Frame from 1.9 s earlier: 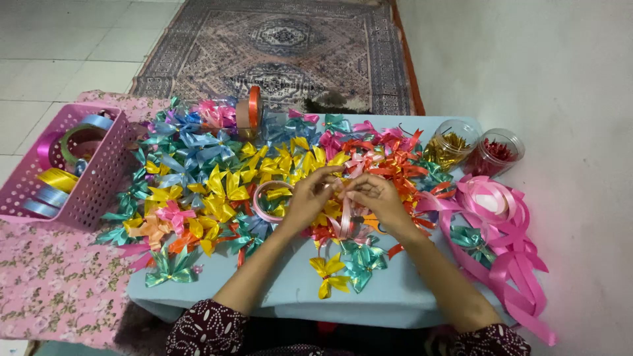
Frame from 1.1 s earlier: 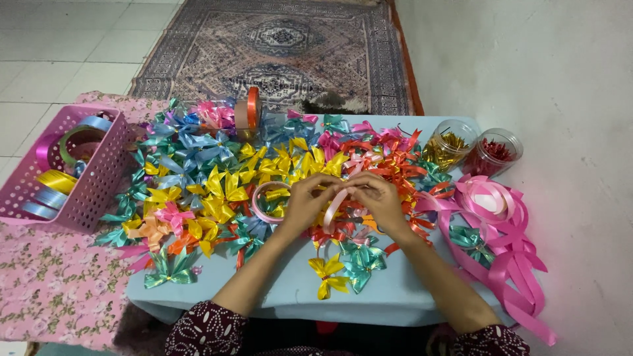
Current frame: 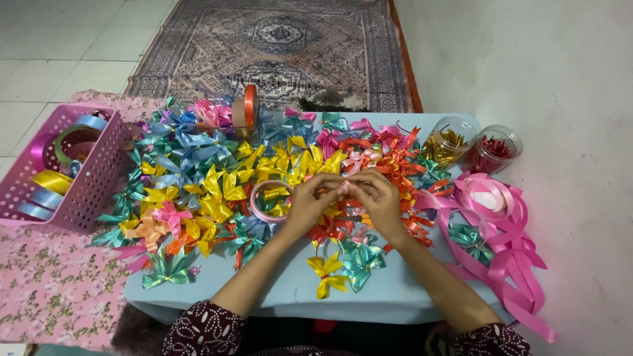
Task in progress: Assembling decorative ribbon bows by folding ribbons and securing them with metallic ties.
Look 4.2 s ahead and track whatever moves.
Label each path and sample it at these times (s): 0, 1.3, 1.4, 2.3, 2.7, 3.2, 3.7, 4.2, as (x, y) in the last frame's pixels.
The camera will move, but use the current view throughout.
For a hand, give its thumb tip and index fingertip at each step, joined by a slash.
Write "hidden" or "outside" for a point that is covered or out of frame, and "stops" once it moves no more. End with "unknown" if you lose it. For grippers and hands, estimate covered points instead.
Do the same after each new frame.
light pink ribbon strip: (345, 188) (347, 188) (346, 189) (361, 179) (377, 175) (402, 163) (412, 162) (418, 163)
left hand: (343, 191)/(344, 177) (344, 193)/(347, 184) (344, 192)/(348, 185) (343, 192)/(350, 187) (342, 194)/(350, 192) (345, 195)/(351, 196) stops
right hand: (348, 186)/(347, 178) (350, 186)/(348, 180) (353, 183)/(351, 179) (410, 154)/(410, 152) (432, 140)/(436, 139) (466, 131)/(471, 130) (487, 130)/(490, 126) (497, 129)/(501, 124)

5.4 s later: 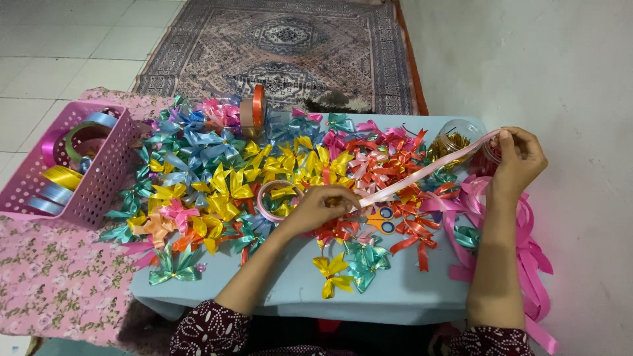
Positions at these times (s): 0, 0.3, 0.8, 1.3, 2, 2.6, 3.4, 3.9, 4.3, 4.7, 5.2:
light pink ribbon strip: (427, 170) (427, 169) (386, 189) (364, 218) (373, 184) (408, 166) (422, 165) (426, 166) (426, 172) stops
left hand: (346, 210)/(358, 205) (344, 209)/(355, 205) (357, 204)/(357, 178) (355, 206)/(357, 205) (354, 199)/(350, 215) (349, 197)/(357, 201) (348, 199)/(353, 199) (348, 201)/(353, 197) (345, 209)/(355, 200) (344, 210)/(339, 203) (350, 210)/(356, 208)
right hand: (503, 133)/(506, 128) (505, 133)/(508, 128) (405, 164)/(405, 161) (362, 196)/(359, 194) (404, 166)/(404, 163) (467, 136)/(473, 134) (502, 135)/(504, 132) (512, 134)/(514, 131) (510, 135)/(512, 132) (508, 135)/(510, 132) (505, 136)/(509, 131)

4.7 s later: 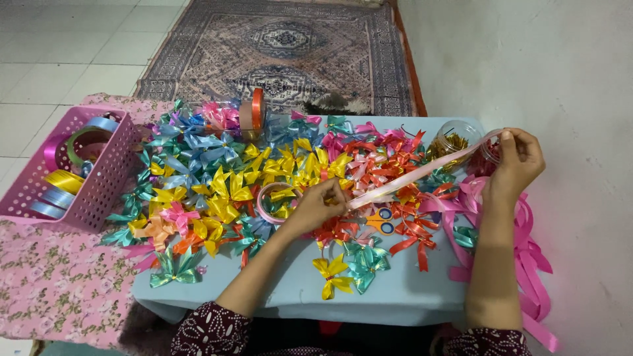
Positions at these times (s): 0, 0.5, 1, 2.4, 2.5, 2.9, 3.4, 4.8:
light pink ribbon strip: (425, 170) (427, 170) (414, 171) (412, 172) (414, 172) (419, 170) (422, 169) (422, 175)
left hand: (344, 210)/(339, 203) (349, 210)/(355, 208) (344, 200)/(333, 206) (344, 209)/(344, 209) (345, 210)/(345, 209) (350, 210)/(350, 207) (351, 209)/(356, 199) (348, 233)/(366, 220)
right hand: (505, 134)/(507, 130) (502, 134)/(506, 130) (485, 135)/(490, 132) (487, 134)/(491, 130) (488, 134)/(491, 131) (495, 134)/(499, 130) stops

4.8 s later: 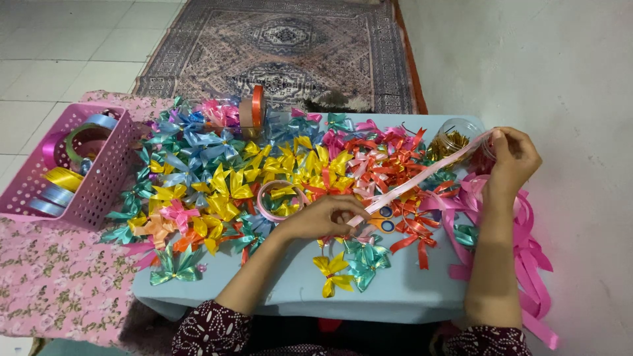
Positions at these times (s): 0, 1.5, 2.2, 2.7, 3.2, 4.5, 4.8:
light pink ribbon strip: (423, 175) (368, 188) (329, 155) (331, 158) (352, 176) (357, 180) (351, 171)
left hand: (349, 233)/(367, 220) (349, 206)/(356, 185) (339, 186)/(338, 163) (344, 189)/(344, 167) (350, 204)/(355, 182) (352, 212)/(362, 192) (345, 202)/(351, 180)
right hand: (497, 135)/(498, 129) (393, 224)/(383, 213) (389, 228)/(376, 211) (391, 231)/(375, 219) (390, 234)/(376, 214) (395, 231)/(383, 219) (399, 224)/(385, 211)

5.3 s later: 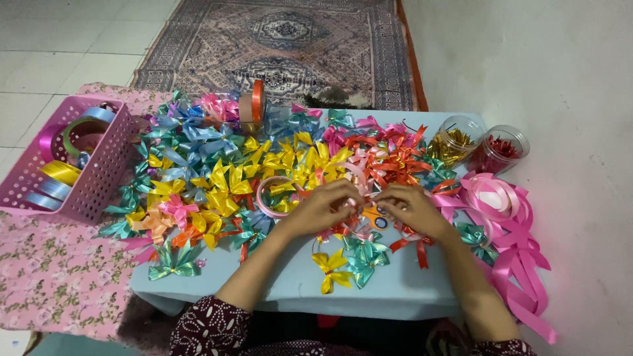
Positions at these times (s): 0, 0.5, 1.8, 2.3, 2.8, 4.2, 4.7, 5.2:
light pink ribbon strip: (358, 180) (356, 192) (449, 168) (494, 108) (362, 233) (332, 220) (336, 214) (348, 189)
light pink ribbon strip: hidden hidden (440, 236) (471, 214) stops
left hand: (353, 211)/(363, 204) (353, 222)/(362, 219) (348, 196)/(353, 180) (348, 192)/(347, 187) (345, 185)/(342, 181) (349, 198)/(347, 205) (351, 189)/(350, 188) (343, 189)/(346, 183)
right hand: (381, 208)/(376, 201) (373, 209)/(364, 201) (489, 156)/(489, 154) (534, 143)/(528, 140) (372, 203)/(366, 202) (369, 202)/(360, 206) (359, 195)/(354, 193) (377, 180)/(371, 176)

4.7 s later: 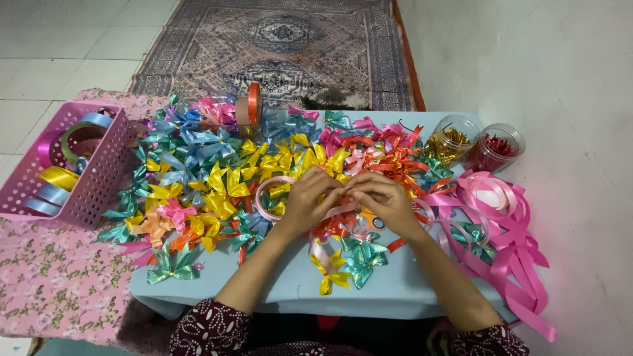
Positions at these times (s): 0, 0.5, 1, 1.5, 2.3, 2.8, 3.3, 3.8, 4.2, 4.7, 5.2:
light pink ribbon strip: (331, 214) (342, 188) (343, 180) (344, 191) (324, 188) (333, 204) (343, 210) (338, 210) (340, 208) (343, 201) (343, 202)
left hand: (345, 188)/(345, 187) (338, 188)/(341, 182) (302, 186)/(310, 180) (305, 181)/(306, 176) (324, 198)/(320, 194) (325, 197)/(326, 184) (340, 213)/(341, 213) (327, 185)/(322, 186) (329, 182)/(327, 189) (346, 204)/(342, 189) (342, 198)/(345, 188)
right hand: (354, 195)/(349, 193) (371, 179)/(365, 175) (374, 176)/(371, 174) (369, 178)/(362, 175) (343, 211)/(336, 210) (347, 213)/(341, 213) (355, 211)/(353, 220) (359, 199)/(350, 206) (358, 192)/(349, 194) (356, 189)/(348, 191) (356, 188)/(351, 185)

